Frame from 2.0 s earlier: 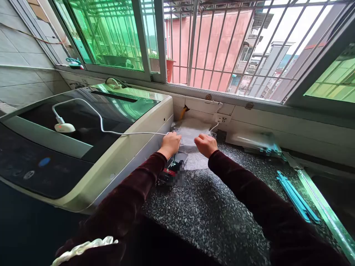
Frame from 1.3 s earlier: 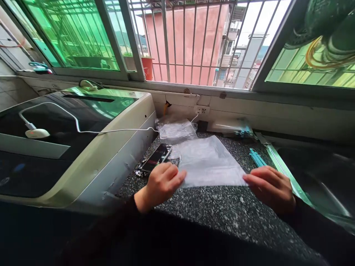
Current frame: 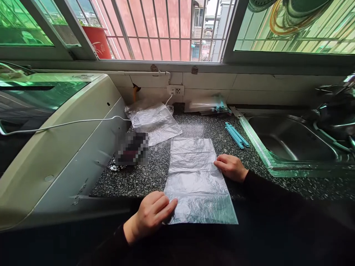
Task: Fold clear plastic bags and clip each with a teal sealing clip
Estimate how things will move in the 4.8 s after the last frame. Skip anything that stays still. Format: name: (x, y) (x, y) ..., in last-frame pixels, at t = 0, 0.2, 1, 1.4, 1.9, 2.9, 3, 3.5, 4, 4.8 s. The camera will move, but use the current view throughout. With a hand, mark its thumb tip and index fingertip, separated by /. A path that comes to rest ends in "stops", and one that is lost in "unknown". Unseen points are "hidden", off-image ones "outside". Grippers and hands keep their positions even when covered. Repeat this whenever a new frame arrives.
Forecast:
clear plastic bag: (196, 177) (195, 174) (193, 165) (195, 172) (195, 161) (193, 158) (193, 157) (191, 156) (193, 158) (195, 162)
left hand: (171, 207)/(178, 202) (172, 206)/(179, 202) (174, 184)/(176, 176) (173, 178)/(179, 162) (169, 154)/(171, 143) (178, 143)/(177, 139) (177, 145)/(177, 137) (174, 145)/(176, 142) (177, 135)/(181, 134) (202, 144)/(206, 138)
right hand: (216, 162)/(215, 165) (213, 156)/(212, 159) (213, 161)/(211, 164) (213, 157)/(213, 160) (215, 150)/(215, 154) (208, 143)/(209, 141) (208, 141)/(209, 141) (209, 141)/(208, 144) (214, 138)/(210, 139) (210, 138)/(208, 134)

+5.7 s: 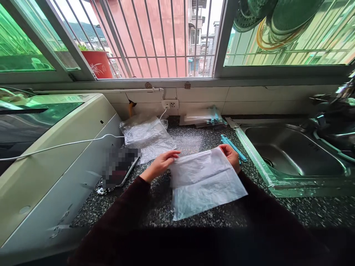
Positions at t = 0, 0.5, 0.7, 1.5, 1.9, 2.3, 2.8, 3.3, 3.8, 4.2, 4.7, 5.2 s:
clear plastic bag: (205, 182) (213, 180) (214, 179) (187, 175) (187, 174) (187, 175) (186, 181) (184, 173) (191, 190) (183, 160) (184, 161) (183, 169)
left hand: (175, 159)/(182, 153) (179, 169)/(185, 157) (178, 169)/(184, 157) (171, 157)/(171, 161) (170, 157)/(171, 161) (166, 156)/(168, 159) (182, 161)/(183, 161) (171, 165)/(171, 169) (183, 161)/(180, 163) (164, 150)/(163, 154) (166, 158)/(165, 158) (158, 160)/(160, 160)
right hand: (215, 148)/(216, 150) (214, 148)/(216, 148) (215, 147)/(217, 147) (207, 151)/(208, 152) (205, 151)/(207, 152) (206, 151)/(208, 155) (200, 153)/(200, 155) (205, 153)/(209, 156) (190, 157)/(193, 159) (200, 161)/(200, 161) (200, 162)/(203, 163) (205, 163)/(207, 164)

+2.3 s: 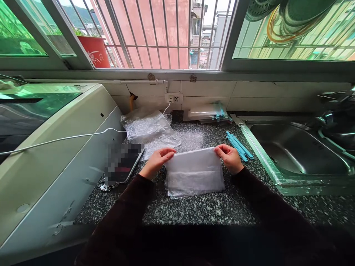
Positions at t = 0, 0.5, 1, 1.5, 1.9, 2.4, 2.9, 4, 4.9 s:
clear plastic bag: (195, 172) (194, 178) (193, 170) (200, 187) (190, 157) (191, 158) (190, 166) (182, 174) (185, 193)
teal sealing clip: (237, 148) (237, 148) (237, 148) (237, 148) (237, 148) (237, 148) (237, 148) (237, 148) (231, 143)
left hand: (172, 152)/(174, 155) (189, 158)/(189, 158) (180, 162)/(179, 166) (191, 158)/(187, 160) (171, 146)/(168, 150) (172, 154)/(171, 155) (164, 156)/(166, 156) (169, 151)/(169, 154) (186, 165)/(188, 168)
right hand: (214, 148)/(215, 152) (209, 150)/(208, 152) (215, 150)/(217, 153) (199, 154)/(201, 156) (208, 158)/(207, 158) (207, 159)/(209, 160) (213, 160)/(214, 161) (186, 177)/(189, 181) (230, 148)/(231, 151)

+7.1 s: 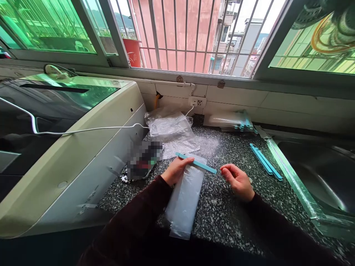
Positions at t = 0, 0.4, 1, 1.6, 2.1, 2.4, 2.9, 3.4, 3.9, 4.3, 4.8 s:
clear plastic bag: (186, 197) (194, 198) (191, 194) (190, 194) (192, 197) (193, 196) (194, 196) (195, 195) (194, 194) (192, 191) (191, 189)
teal sealing clip: (196, 163) (205, 162) (205, 163) (204, 164) (206, 164) (207, 163) (207, 162) (209, 162) (215, 163) (226, 164) (228, 164)
left hand: (196, 158)/(196, 161) (204, 170)/(206, 168) (200, 166)/(201, 165) (190, 151)/(199, 161) (192, 154)/(194, 168) (192, 154)/(200, 166) (193, 154)/(197, 163) (192, 155)/(198, 161) (191, 154)/(197, 160) (188, 152)/(193, 159) (185, 151)/(195, 153)
right hand: (221, 170)/(219, 170) (218, 172)/(216, 171) (219, 172)/(217, 171) (218, 173)/(216, 171) (222, 171)/(217, 168) (222, 171)/(217, 168) (223, 170)/(218, 166) (225, 169)/(221, 165) (226, 168)/(223, 164) (229, 167)/(226, 164) (232, 168)/(230, 164)

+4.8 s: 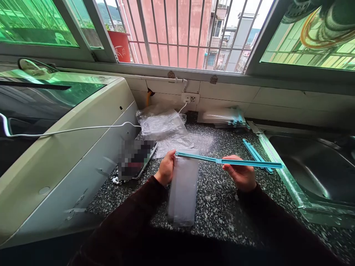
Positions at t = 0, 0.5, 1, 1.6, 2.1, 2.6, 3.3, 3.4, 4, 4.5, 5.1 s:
clear plastic bag: (184, 188) (185, 189) (186, 188) (180, 193) (187, 188) (189, 193) (189, 188) (189, 188) (190, 189) (191, 191) (191, 193)
teal sealing clip: (219, 161) (220, 161) (222, 163) (216, 164) (228, 157) (216, 167) (214, 166) (215, 166) (215, 167) (208, 165) (196, 162)
left hand: (178, 149)/(188, 151) (179, 150)/(185, 155) (184, 152)/(191, 157) (185, 158)/(186, 161) (193, 165)/(196, 162) (196, 164)/(196, 169) (193, 161)/(194, 166) (192, 160)/(193, 166) (194, 162)/(195, 165) (196, 163)/(196, 167) (196, 165)/(199, 164)
right hand: (224, 165)/(222, 161) (224, 164)/(223, 159) (220, 165)/(219, 163) (217, 166)/(217, 162) (225, 158)/(227, 156) (215, 169)/(217, 166) (214, 170)/(217, 164) (215, 170)/(218, 164) (218, 171)/(217, 167) (217, 172)/(216, 167) (215, 171)/(212, 167)

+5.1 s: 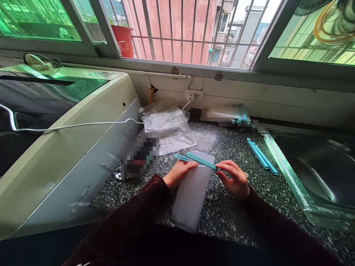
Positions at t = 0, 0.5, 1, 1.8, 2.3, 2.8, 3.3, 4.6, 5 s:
clear plastic bag: (193, 191) (192, 192) (191, 189) (185, 197) (185, 197) (207, 176) (196, 197) (224, 124) (229, 111)
teal sealing clip: (199, 160) (196, 160) (197, 158) (200, 173) (201, 175) (217, 153) (200, 166) (240, 118) (243, 112)
left hand: (199, 163)/(201, 163) (199, 164)/(201, 163) (197, 160)/(196, 163) (200, 164)/(191, 172) (198, 161)/(189, 169) (204, 180)/(195, 186) (206, 169)/(208, 168) (213, 125)/(211, 125) (217, 111)/(210, 104)
right hand: (218, 170)/(215, 166) (217, 170)/(213, 166) (217, 169)/(212, 165) (206, 182)/(210, 186) (205, 183)/(210, 185) (224, 162)/(227, 167) (214, 172)/(214, 173) (243, 129)/(247, 132) (242, 117)/(245, 120)

